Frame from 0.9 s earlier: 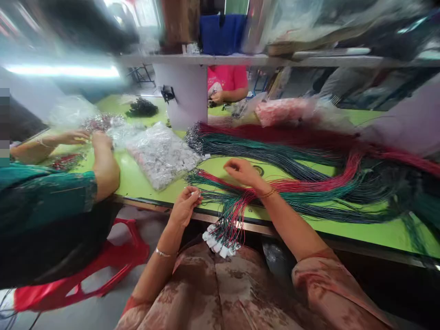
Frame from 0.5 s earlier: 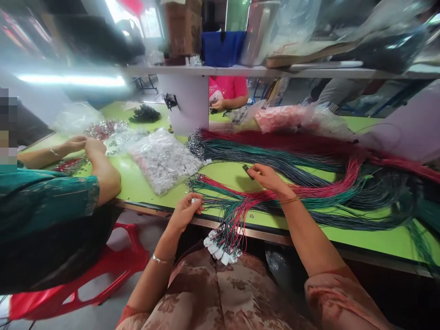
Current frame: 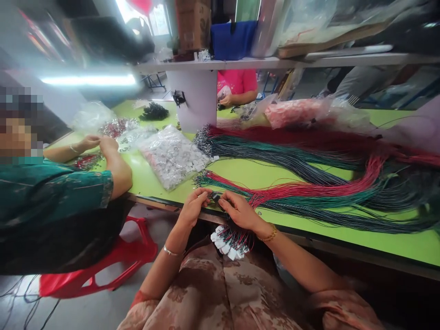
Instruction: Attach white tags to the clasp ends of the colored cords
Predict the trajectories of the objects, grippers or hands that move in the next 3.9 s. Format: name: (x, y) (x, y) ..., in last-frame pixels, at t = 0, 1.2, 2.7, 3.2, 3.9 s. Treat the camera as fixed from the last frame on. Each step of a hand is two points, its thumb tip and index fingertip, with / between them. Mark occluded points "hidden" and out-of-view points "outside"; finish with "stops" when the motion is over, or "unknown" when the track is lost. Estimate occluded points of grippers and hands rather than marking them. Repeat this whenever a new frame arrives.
black tape roll: (215, 197) (220, 184) (232, 215) (240, 191) (248, 165)
white plastic tag: (206, 194) hidden (218, 206) (216, 200) (217, 215)
left hand: (210, 192)/(211, 193) (219, 196)/(220, 201) (226, 202)/(223, 212) (228, 198)/(226, 208) (224, 214)/(226, 217)
right hand: (218, 201)/(224, 207) (220, 184)/(227, 175) (226, 211)/(232, 217) (243, 252)/(246, 255) (245, 167)/(243, 167)

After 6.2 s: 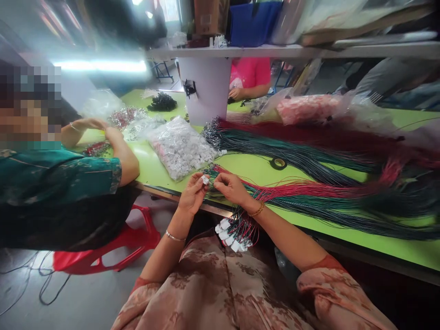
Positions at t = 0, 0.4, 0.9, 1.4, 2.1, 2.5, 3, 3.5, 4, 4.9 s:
white plastic tag: (205, 180) (206, 181) (209, 185) (210, 189) (205, 185) (206, 183) (208, 184) (210, 186) stops
left hand: (205, 179)/(202, 177) (206, 182)/(204, 177) (209, 185)/(207, 182) (210, 188)/(207, 185) (205, 182)/(201, 183) (204, 180)/(202, 180) (207, 182)/(205, 181) (209, 181)/(208, 183) (209, 180)/(210, 181) (210, 181)/(212, 179)
right hand: (215, 184)/(218, 188) (217, 186)/(220, 189) (215, 188)/(217, 191) (216, 187)/(218, 193) (219, 171)/(219, 174) (214, 178)/(214, 180) (218, 184)/(222, 189) stops

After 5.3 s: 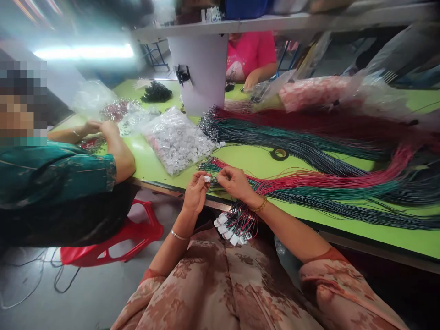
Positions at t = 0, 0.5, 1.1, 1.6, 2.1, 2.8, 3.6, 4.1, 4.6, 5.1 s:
black tape roll: (279, 154) (279, 154) (279, 154) (279, 154) (279, 154) (279, 154) (256, 167) (237, 178) (230, 188) (229, 184)
left hand: (205, 176)/(205, 174) (207, 176)/(208, 174) (208, 176)/(210, 173) (209, 176)/(210, 174) (208, 172)/(208, 172) (212, 174)/(210, 175) (217, 183)/(212, 183) (217, 183)/(214, 185) (222, 180)/(219, 181) (225, 178)/(220, 183)
right hand: (219, 178)/(221, 183) (217, 180)/(219, 184) (215, 182)/(217, 186) (223, 160)/(223, 162) (219, 167)/(219, 169) (219, 181)/(220, 182) (265, 154)/(265, 153) (242, 172)/(242, 182) (227, 187)/(231, 194) (234, 184)/(234, 184)

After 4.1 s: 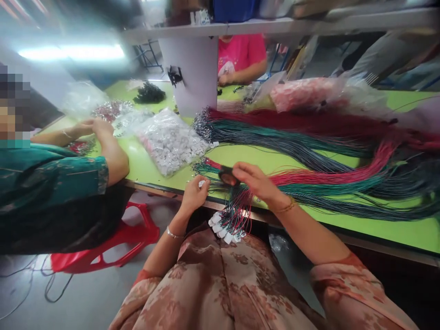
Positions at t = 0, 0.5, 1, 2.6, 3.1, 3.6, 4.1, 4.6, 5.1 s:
black tape roll: (228, 177) (222, 187) (221, 183) (221, 196) (223, 200) (218, 228) (258, 155) (266, 152) (266, 152)
white plastic tag: (202, 183) (204, 182) (204, 184) (208, 187) (207, 189) (210, 183) (219, 213) hidden hidden
left hand: (211, 182)/(207, 185) (215, 179)/(212, 180) (218, 178)/(213, 183) (218, 189)/(217, 190) (221, 187)/(215, 192) (217, 180)/(215, 185) (226, 208)/(227, 211) (213, 186)/(215, 188) (193, 150)/(189, 142)
right hand: (232, 171)/(234, 181) (219, 187)/(224, 193) (227, 183)/(226, 183) (218, 191)/(215, 192) (219, 193)/(221, 199) (212, 218)/(209, 222) (256, 154)/(258, 151) (219, 187)/(220, 189) (226, 184)/(226, 187)

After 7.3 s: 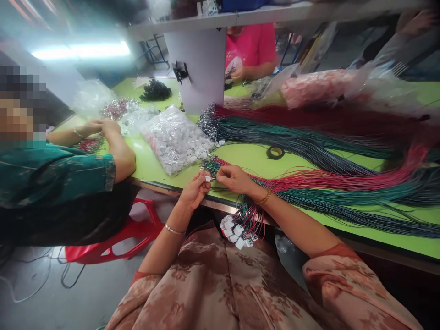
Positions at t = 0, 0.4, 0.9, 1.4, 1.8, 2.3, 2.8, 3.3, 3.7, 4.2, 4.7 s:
white plastic tag: (208, 179) (209, 179) (211, 184) (205, 188) (204, 183) (206, 180) (210, 180) (215, 179) (210, 180) (210, 174) (214, 173)
left hand: (208, 172)/(207, 175) (208, 171)/(206, 177) (211, 174)/(209, 181) (207, 182)/(206, 186) (208, 182)/(206, 179) (208, 178)/(206, 176) (211, 177)/(209, 176) (216, 173)/(214, 174) (214, 182)/(215, 180) (214, 172)/(212, 171) (213, 170)/(212, 169)
right hand: (219, 179)/(222, 182) (220, 181)/(222, 184) (217, 184)/(220, 188) (220, 174)/(220, 177) (224, 167)/(224, 169) (210, 170)/(211, 172) (219, 182)/(219, 182) (221, 174)/(222, 178) (228, 160)/(228, 162) (231, 153)/(231, 155) (223, 171)/(227, 175)

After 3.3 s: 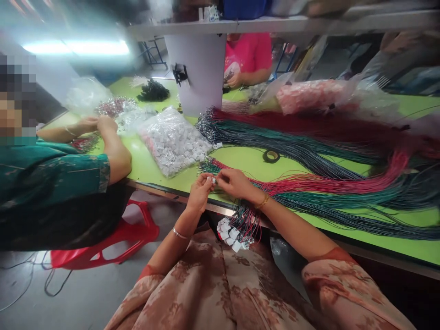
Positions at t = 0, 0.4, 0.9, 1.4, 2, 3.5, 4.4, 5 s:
black tape roll: (271, 156) (271, 156) (271, 156) (271, 156) (271, 156) (269, 154) (260, 158) (260, 158)
left hand: (214, 175)/(211, 175) (211, 184)/(213, 182) (211, 173)/(209, 173) (211, 171)/(209, 171) (215, 173)/(213, 173) (219, 183)/(215, 181) (196, 159)/(198, 157) (198, 160)/(203, 155)
right hand: (218, 176)/(219, 180) (225, 162)/(225, 164) (229, 155)/(228, 157) (220, 172)/(225, 177) (220, 178)/(223, 182) (268, 160)/(268, 159) (216, 189)/(216, 189) (215, 181)/(215, 181)

